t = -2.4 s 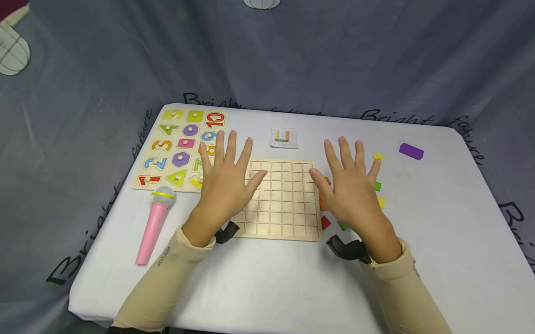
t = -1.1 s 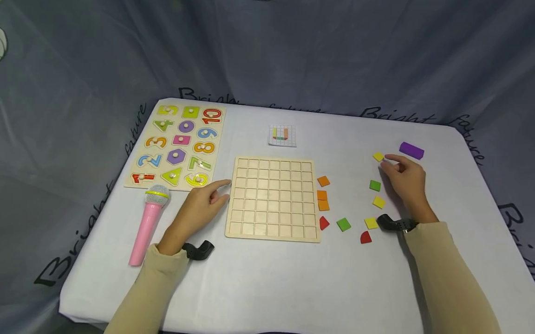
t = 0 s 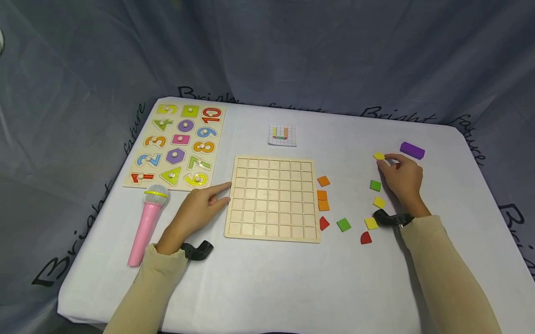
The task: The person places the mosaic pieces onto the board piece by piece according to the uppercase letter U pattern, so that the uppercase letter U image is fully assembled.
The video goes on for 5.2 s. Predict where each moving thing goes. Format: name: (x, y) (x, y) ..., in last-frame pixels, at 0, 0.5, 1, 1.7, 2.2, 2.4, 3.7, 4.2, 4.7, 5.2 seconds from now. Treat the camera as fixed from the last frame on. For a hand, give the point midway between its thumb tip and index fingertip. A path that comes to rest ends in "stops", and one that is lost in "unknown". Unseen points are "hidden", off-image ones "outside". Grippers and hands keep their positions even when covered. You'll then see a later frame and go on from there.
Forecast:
yellow square tile: (379, 157) (379, 158) (382, 159) (364, 151) (339, 150) (326, 152) (260, 169) (254, 172) stops
right hand: (390, 158) (390, 159) (394, 160) (373, 154) (349, 152) (335, 153) (268, 171) (261, 173) stops

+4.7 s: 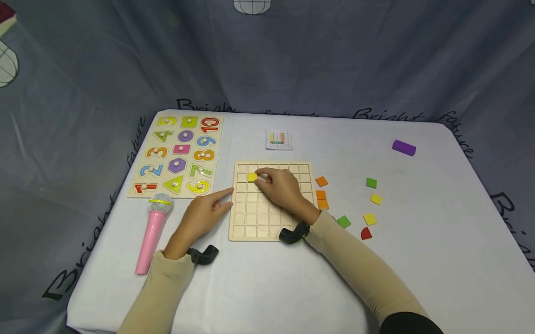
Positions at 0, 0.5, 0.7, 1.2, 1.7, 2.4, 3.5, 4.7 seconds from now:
yellow square tile: (376, 199) (376, 199) (376, 199) (376, 199) (376, 198) (377, 198) (366, 191) (278, 171)
right hand: (260, 176) (261, 176) (263, 178) (298, 180) (364, 193) (387, 200) (376, 194) (285, 174)

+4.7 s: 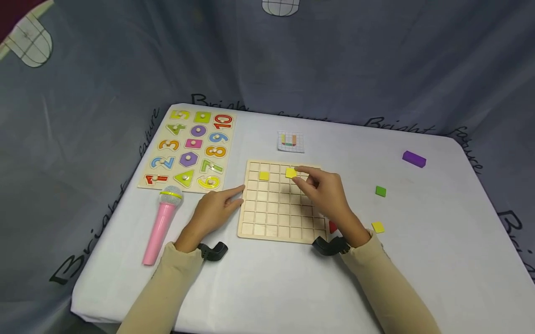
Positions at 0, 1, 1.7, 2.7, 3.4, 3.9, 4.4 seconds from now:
yellow square tile: (291, 173) (265, 184) stops
right hand: (298, 175) (271, 185) (272, 184) (338, 204) (397, 228) (392, 234) (391, 234)

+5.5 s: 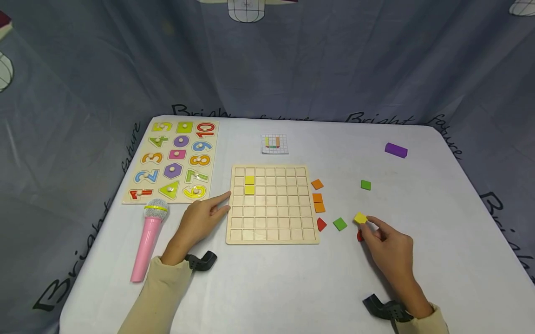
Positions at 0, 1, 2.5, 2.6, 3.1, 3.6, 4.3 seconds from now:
yellow square tile: (360, 219) (298, 212) (249, 199) stops
right hand: (372, 224) (308, 216) (257, 200) (257, 200) (257, 199) (260, 205) (290, 229)

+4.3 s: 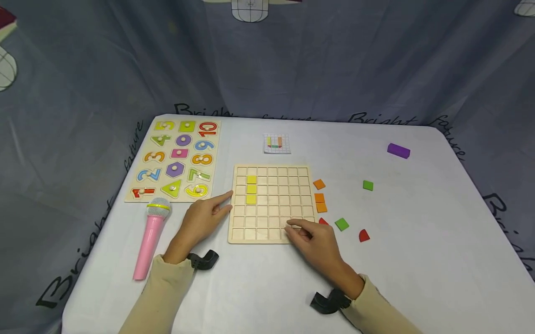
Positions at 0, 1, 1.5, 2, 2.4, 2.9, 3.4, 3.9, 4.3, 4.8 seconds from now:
red quarter-circle tile: (323, 222) (324, 224) (323, 224) (323, 224) (323, 223) (309, 227) (294, 224) (270, 216) (256, 211) (252, 210)
right hand: (292, 228) (332, 230) (331, 229) (331, 229) (330, 229) (318, 231) (302, 227) (278, 218) (263, 213) (260, 210)

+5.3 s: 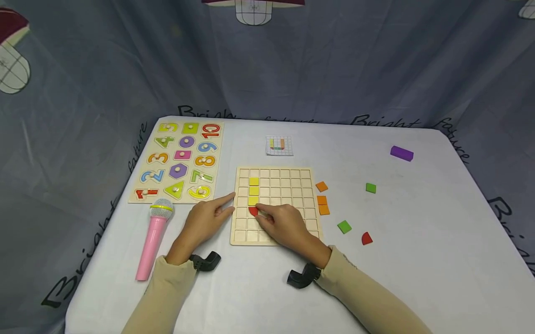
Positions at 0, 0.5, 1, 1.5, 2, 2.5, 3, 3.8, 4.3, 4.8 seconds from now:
green square tile: (344, 226) (344, 226) (344, 226) (344, 226) (344, 226) (344, 226) (345, 226) (339, 224) (324, 219) (290, 218)
right hand: (261, 211) (267, 211) (287, 217) (322, 227) (347, 231) (355, 232) (354, 232) (349, 229) (333, 222) (299, 220)

